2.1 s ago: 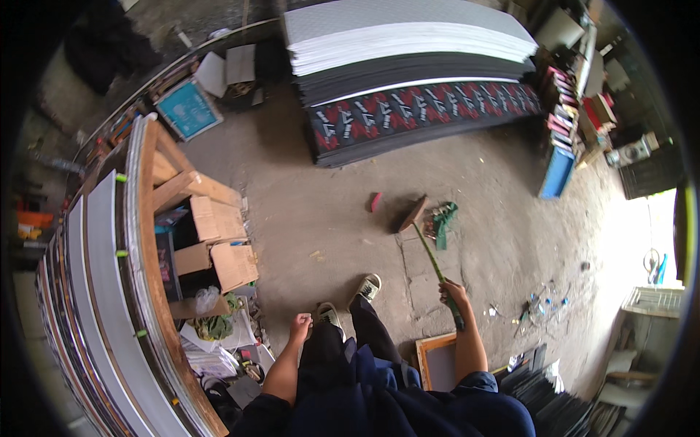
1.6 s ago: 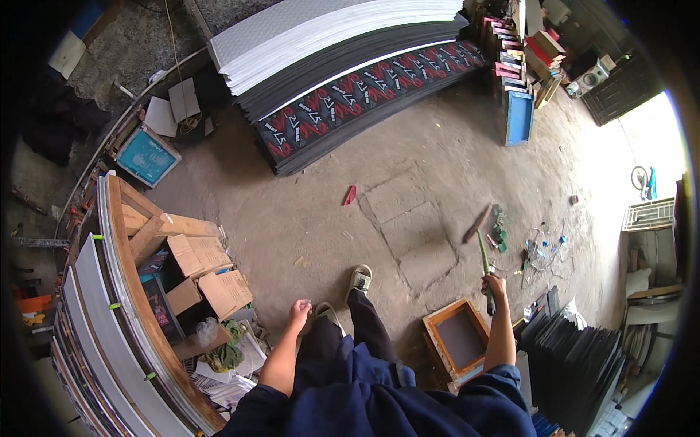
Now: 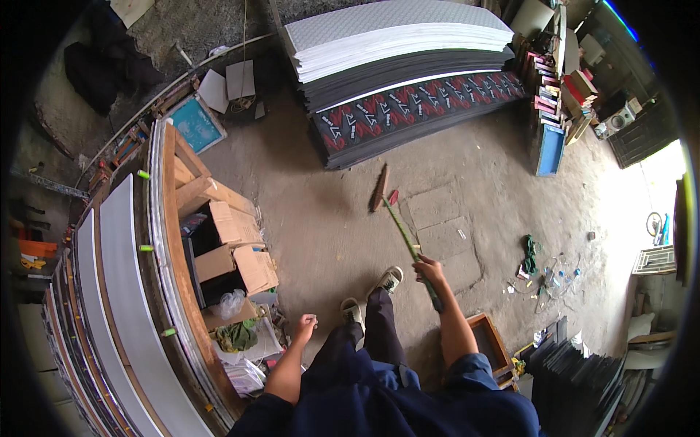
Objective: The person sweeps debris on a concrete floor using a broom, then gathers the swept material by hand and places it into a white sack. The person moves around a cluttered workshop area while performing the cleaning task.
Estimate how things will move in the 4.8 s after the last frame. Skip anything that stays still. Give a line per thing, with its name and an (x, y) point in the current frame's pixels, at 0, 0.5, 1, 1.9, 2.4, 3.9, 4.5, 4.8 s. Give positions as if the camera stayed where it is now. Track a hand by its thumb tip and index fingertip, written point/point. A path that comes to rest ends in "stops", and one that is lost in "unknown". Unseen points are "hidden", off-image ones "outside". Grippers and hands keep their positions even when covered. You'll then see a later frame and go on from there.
broom with green handle: (402, 232) (484, 241) (450, 244) (481, 244) (478, 235) (475, 254) (437, 270) (463, 277)
left hand: (319, 316)/(318, 314) (347, 288)/(346, 287) (370, 267)/(370, 265) (348, 239)/(348, 238) (369, 232)/(368, 231) (349, 185)/(350, 185) (365, 185)/(366, 186) (359, 190)/(360, 190)
right hand: (422, 264)/(424, 254) (483, 265)/(484, 260) (457, 285)/(458, 276) (476, 276)/(479, 272) (478, 265)/(481, 259) (460, 276)/(467, 276) (418, 305)/(426, 301) (458, 312)/(462, 306)

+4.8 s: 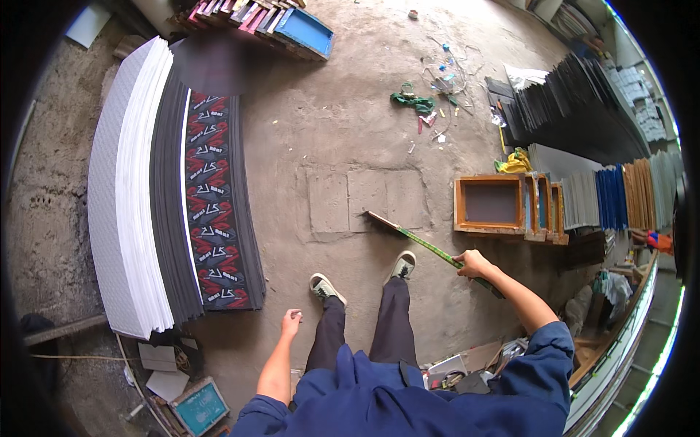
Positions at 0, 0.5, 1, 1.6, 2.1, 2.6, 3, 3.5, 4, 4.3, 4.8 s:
broom with green handle: (428, 247) (461, 167) (472, 180) (465, 128) (320, 138) (361, 86) (289, 94) (401, 74) (298, 52) (266, 53) (334, 48)
left hand: (300, 312)/(300, 309) (358, 303)/(356, 300) (370, 275)/(367, 272) (355, 273)/(353, 271) (316, 233)/(315, 233) (293, 194)/(293, 194) (288, 188)/(287, 190) (298, 160)/(298, 161) (271, 141)/(271, 142) (240, 147)/(240, 149) (245, 107)/(245, 109)
right hand: (462, 274)/(456, 260) (492, 190)/(486, 184) (500, 200)/(493, 190) (486, 154)/(482, 145) (346, 145)/(343, 142) (382, 97)/(379, 95) (308, 99)/(307, 100) (421, 85)/(418, 86) (320, 58)/(319, 60) (278, 56)/(278, 58) (346, 53)/(349, 58)

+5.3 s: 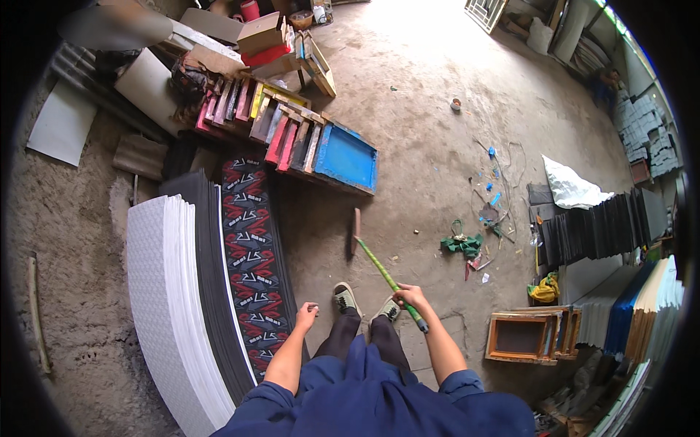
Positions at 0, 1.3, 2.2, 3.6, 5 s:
broom with green handle: (380, 265) (456, 281) (492, 284) (539, 281) (530, 244)
left hand: (315, 307)/(315, 305) (352, 306)/(351, 303) (390, 251)/(388, 250) (413, 302)/(411, 299) (479, 200)/(476, 200)
right hand: (397, 294)/(399, 285) (467, 309)/(467, 298) (500, 320)/(501, 308) (549, 308)/(547, 297) (522, 260)/(521, 261)

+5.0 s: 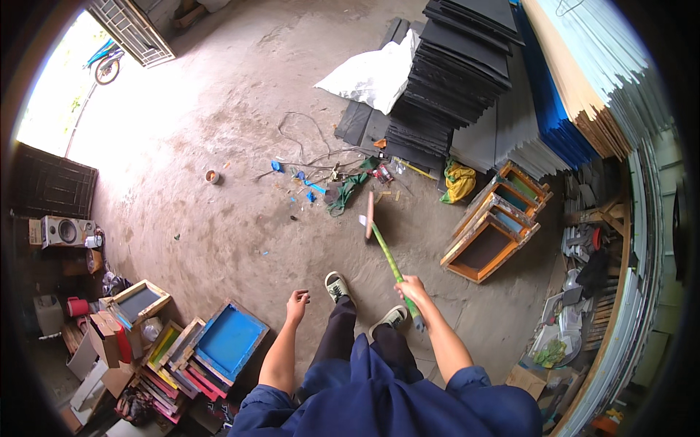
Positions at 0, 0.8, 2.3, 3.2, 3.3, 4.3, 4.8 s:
broom with green handle: (388, 256) (422, 224) (389, 166) (368, 136) (366, 139) (369, 158) (359, 182)
left hand: (307, 295)/(306, 292) (283, 308)/(283, 305) (292, 294)/(291, 291) (250, 249)/(251, 248) (250, 251)/(251, 250) unknown
right hand: (398, 286)/(398, 285) (432, 258)/(434, 255) (400, 196)/(402, 190) (373, 161)/(377, 157) (371, 167)/(376, 161) (381, 199)/(386, 186) (377, 227)/(381, 213)

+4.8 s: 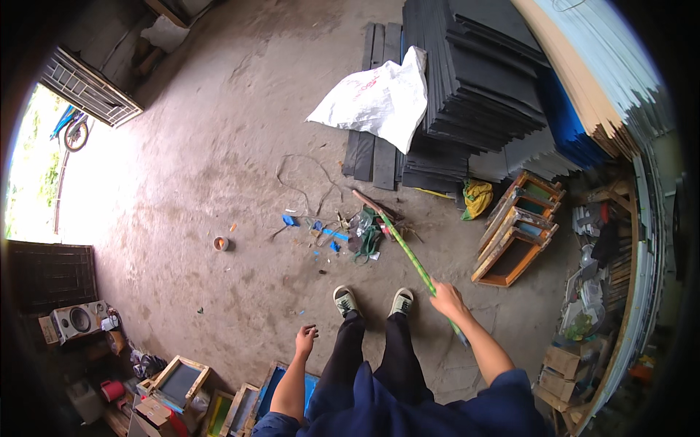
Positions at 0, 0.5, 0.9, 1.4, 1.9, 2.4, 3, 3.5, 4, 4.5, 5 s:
broom with green handle: (407, 250) (441, 262) (406, 251) (339, 293) (331, 334) (295, 340) (236, 329) (174, 354) (145, 330) (127, 353) (126, 359)
left hand: (314, 328)/(314, 326) (313, 323)/(313, 320) (313, 333)/(312, 330) (332, 387)/(330, 384) (365, 418)/(363, 416) (344, 411)/(342, 409) (269, 413)/(268, 411) (259, 410)/(259, 408) (204, 393)/(205, 392) (177, 389)/(178, 388) (178, 394)/(181, 395)
right hand: (435, 296)/(436, 279) (441, 288)/(442, 288) (425, 272)/(427, 273) (391, 303)/(384, 298) (362, 334)/(355, 326) (326, 342)/(317, 330) (261, 331)/(260, 326) (185, 353)/(186, 350) (149, 325)/(150, 324) (126, 348)/(129, 343) (125, 354)/(127, 352)

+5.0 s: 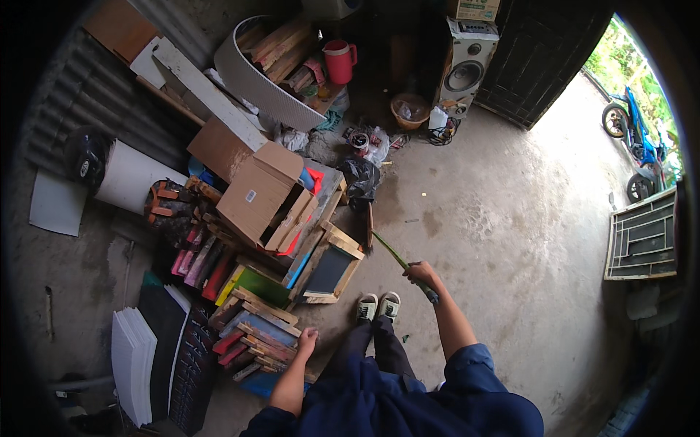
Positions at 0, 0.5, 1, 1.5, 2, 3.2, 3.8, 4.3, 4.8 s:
broom with green handle: (394, 255) (427, 267) (433, 303) (431, 232) (442, 325) (407, 429) (439, 405) (465, 417) (444, 435)
left hand: (316, 331)/(314, 329) (321, 315)/(321, 313) (311, 297)/(312, 294) (317, 305)/(318, 303) (339, 295)/(340, 293) (358, 326)/(360, 323) (395, 336)/(395, 333) (437, 346)/(437, 343) (433, 344)/(432, 341)
right hand: (404, 273)/(404, 272) (435, 292)/(432, 291) (428, 327)/(428, 326) (430, 258)/(431, 257) (431, 352)/(432, 350) outside/(390, 435) (420, 416)/(425, 413) (446, 430)/(448, 425) outside

